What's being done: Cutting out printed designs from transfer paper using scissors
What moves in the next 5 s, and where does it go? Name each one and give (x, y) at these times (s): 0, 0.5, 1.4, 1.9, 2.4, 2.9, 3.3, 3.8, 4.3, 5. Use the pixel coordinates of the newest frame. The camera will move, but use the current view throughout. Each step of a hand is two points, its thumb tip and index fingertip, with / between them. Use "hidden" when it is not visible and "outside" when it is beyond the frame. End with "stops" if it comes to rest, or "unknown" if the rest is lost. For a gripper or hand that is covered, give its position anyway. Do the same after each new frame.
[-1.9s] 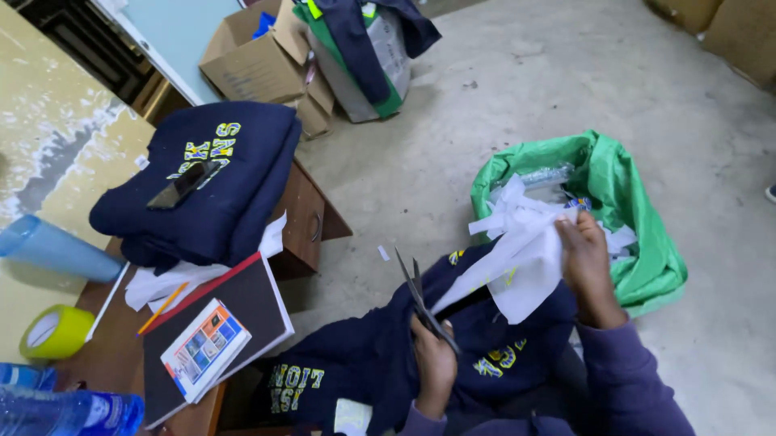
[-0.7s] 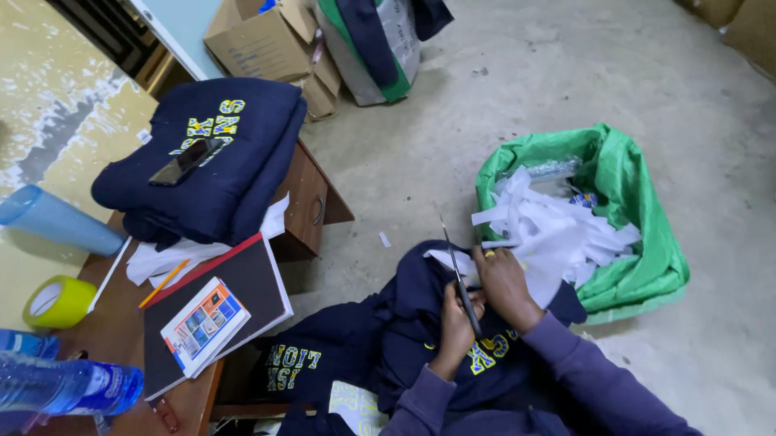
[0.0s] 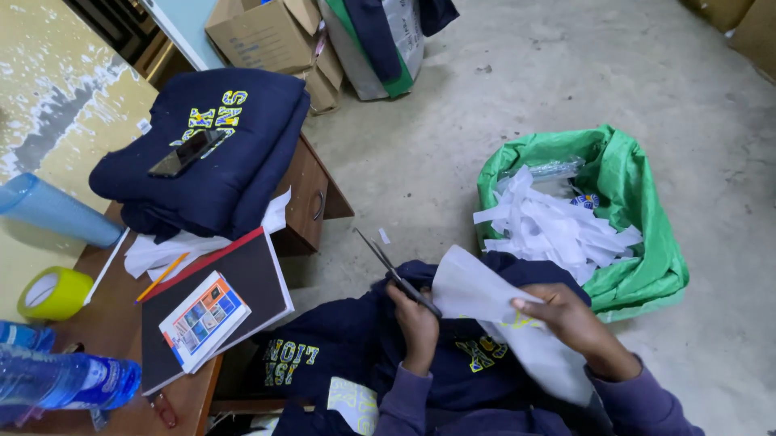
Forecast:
black-handled scissors: (400, 281) (449, 284) (430, 308) (437, 303) (453, 303) (327, 303) (340, 300) (507, 290) (522, 296) (509, 289)
white sheet with yellow lettering: (509, 317) (510, 307) (509, 320) (503, 320) (495, 323) (504, 325) (513, 318) (499, 321) (502, 322) (493, 303)
left hand: (427, 292)/(401, 282) (478, 295)/(456, 276) (452, 334)/(440, 316) (456, 329)/(442, 309) (447, 336)/(441, 310) (337, 328)/(318, 315) (359, 321)/(340, 314) (503, 314)/(492, 298) (517, 328)/(504, 304) (515, 324)/(498, 298)
right hand: (515, 303)/(514, 314) (540, 261)/(513, 270) (537, 320)/(534, 306) (528, 331)/(538, 310) (526, 324)/(529, 319) (547, 325)/(558, 334) (538, 323)/(541, 306) (517, 331)/(510, 321) (521, 335)/(525, 332) (672, 302)/(669, 305)

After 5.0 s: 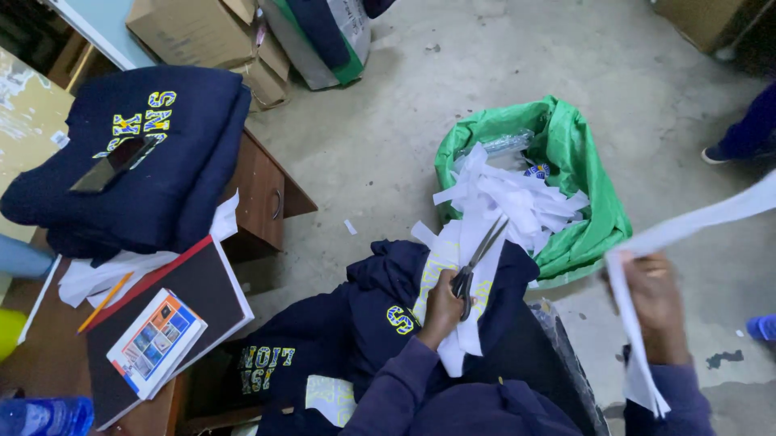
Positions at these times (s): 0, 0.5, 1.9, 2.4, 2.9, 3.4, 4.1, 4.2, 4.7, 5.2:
black-handled scissors: (468, 269) (439, 251) (399, 306) (375, 301) (338, 326) (419, 314) (349, 269) (352, 286) (342, 284) (385, 305)
white sheet with yellow lettering: (455, 285) (465, 292) (462, 262) (452, 292) (440, 298) (482, 241) (434, 276) (431, 278) (440, 281) (462, 254)
long white paper strip: (643, 248) (498, 285) hidden hidden hidden hidden hidden hidden hidden hidden
left hand: (477, 302)/(459, 279) (455, 276)/(437, 254) (425, 330)/(415, 317) (407, 318)/(393, 307) (376, 337)/(361, 328) (446, 346)/(432, 325) (389, 289)/(374, 274) (376, 295)/(359, 280) (371, 299)/(362, 288) (407, 338)/(399, 318)
right hand: (611, 263)/(609, 266) (479, 267)/(473, 266) (484, 267)/(475, 269) (454, 345)/(445, 337) (442, 347)/(403, 341) (491, 262)/(482, 252) (423, 324)/(409, 317) (437, 320)/(428, 317) (437, 318)/(433, 315) (463, 275)/(451, 281)

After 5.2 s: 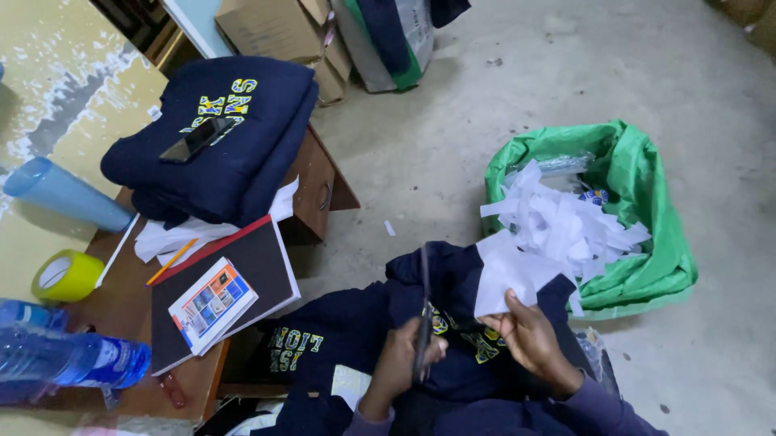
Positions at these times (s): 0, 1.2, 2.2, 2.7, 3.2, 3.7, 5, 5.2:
black-handled scissors: (426, 310) (452, 343) (455, 346) (452, 338) (438, 311) (410, 215) (416, 286) (466, 327)
white sheet with yellow lettering: (509, 272) (502, 286) (500, 292) (493, 292) (488, 291) (474, 300) (494, 264) (517, 286)
left hand: (444, 346)/(437, 326) (451, 387)/(442, 378) (457, 387)/(448, 380) (459, 375)/(457, 371) (450, 338)/(450, 333) (428, 236)/(418, 223) (448, 313)/(442, 300) (486, 367)/(480, 344)
right hand: (507, 294)/(494, 299) (488, 313)/(479, 299) (484, 333)/(480, 313) (469, 347)/(464, 342) (464, 354)/(454, 346) (513, 297)/(513, 302) (501, 292)/(483, 283) (542, 268)/(555, 252)

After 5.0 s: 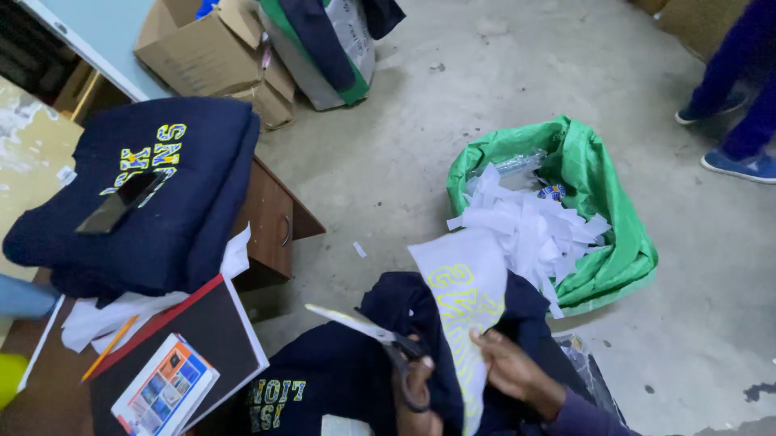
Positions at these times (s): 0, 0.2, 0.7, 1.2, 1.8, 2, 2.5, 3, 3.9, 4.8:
black-handled scissors: (388, 338) (446, 373) (404, 283) (380, 340) (386, 355) (387, 349) (439, 414) (440, 403) (450, 378) (418, 287)
white sheet with yellow lettering: (464, 303) (490, 324) (496, 328) (467, 327) (462, 343) (467, 336) (502, 311) (505, 312) (490, 337) (453, 334)
left hand: (425, 364)/(417, 348) (472, 416)/(463, 389) (436, 305)/(420, 284) (415, 353)/(392, 337) (423, 372)/(413, 349) (424, 364)/(418, 365) outside outside/(438, 421) (456, 425)/(446, 412) (450, 315)/(411, 289)
right hand: (476, 333)/(456, 325) (512, 304)/(522, 280) (521, 305)/(520, 284) (458, 298)/(452, 269) outside/(419, 381) (432, 400)/(429, 380) (491, 329)/(483, 323) (501, 334)/(491, 325) (471, 393)/(460, 380) (507, 346)/(501, 341)

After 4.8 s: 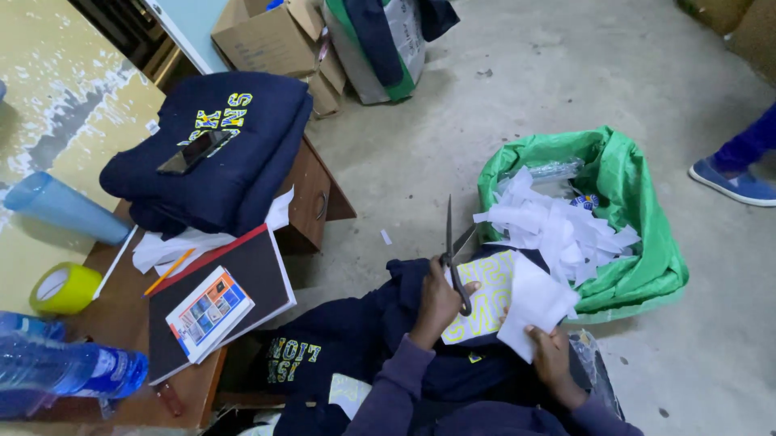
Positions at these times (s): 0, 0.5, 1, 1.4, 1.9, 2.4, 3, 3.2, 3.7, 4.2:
black-handled scissors: (450, 258) (313, 299) (302, 360) (295, 396) (440, 326) (453, 329) (367, 275) (415, 281) (394, 281) (473, 325)
white sheet with yellow lettering: (479, 299) (390, 290) outside (290, 413) stops
navy sweatshirt with ISK LIONS lettering: (461, 327) (461, 327) (461, 327) (461, 327) (461, 319) (450, 323) (466, 281) (462, 275) (438, 282) (418, 315)
white sheet with yellow lettering: hidden hidden hidden hidden hidden hidden (484, 299) (461, 297) (441, 303) (488, 373)
blank white paper offcut: (536, 309) (559, 282) (516, 277) (556, 242) hidden hidden hidden hidden hidden hidden
left hand: (477, 287)/(443, 259) (366, 316)/(359, 287) outside (310, 417)/(298, 402) (461, 356)/(450, 334) (483, 360)/(459, 327) (406, 290)/(389, 275) (453, 307)/(405, 268) (423, 311)/(412, 283) (486, 366)/(479, 335)
right hand: (529, 328)/(524, 323) (551, 300)/(547, 306) (509, 295)/(509, 304) (566, 237)/(563, 253) (511, 296)/(520, 286) (480, 313)/(462, 286) (487, 284)/(496, 264) (462, 278)/(476, 282) (468, 315)/(464, 309) (454, 318)/(442, 310)

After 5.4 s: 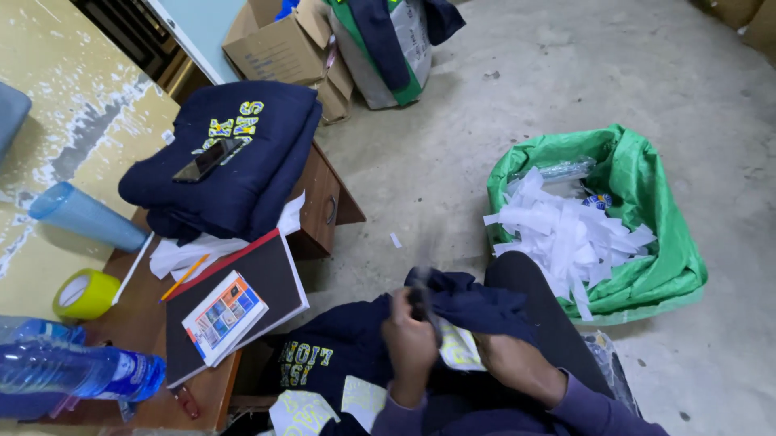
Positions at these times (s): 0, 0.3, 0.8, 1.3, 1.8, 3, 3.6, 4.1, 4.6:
black-handled scissors: (421, 291) (431, 295) (461, 285) (410, 279) (442, 293) (441, 300) (394, 297) (455, 291) (414, 278)
navy sweatshirt with ISK LIONS lettering: (467, 315) (467, 304) (471, 311) (463, 319) (471, 324) (429, 317) (459, 327) (463, 328) (470, 327)
white sheet with yellow lettering: (460, 346) (471, 336) (482, 346) (461, 349) (463, 365) (475, 277) (528, 288) (544, 278) (509, 271)
left hand: (418, 314)/(418, 293) (449, 321)/(421, 294) (460, 296)/(450, 283) (426, 316)/(424, 299) (461, 310)/(451, 291) (470, 319)/(452, 318) (422, 297)/(401, 289) (455, 314)/(442, 292) (418, 295)/(405, 282)
right hand: (467, 339)/(453, 309) (494, 316)/(499, 322) (480, 328)/(465, 322) (492, 355)/(470, 352) (475, 383)/(456, 378) (510, 298)/(501, 290) (596, 277)/(576, 276) (646, 296)/(625, 263) (539, 304)/(546, 323)

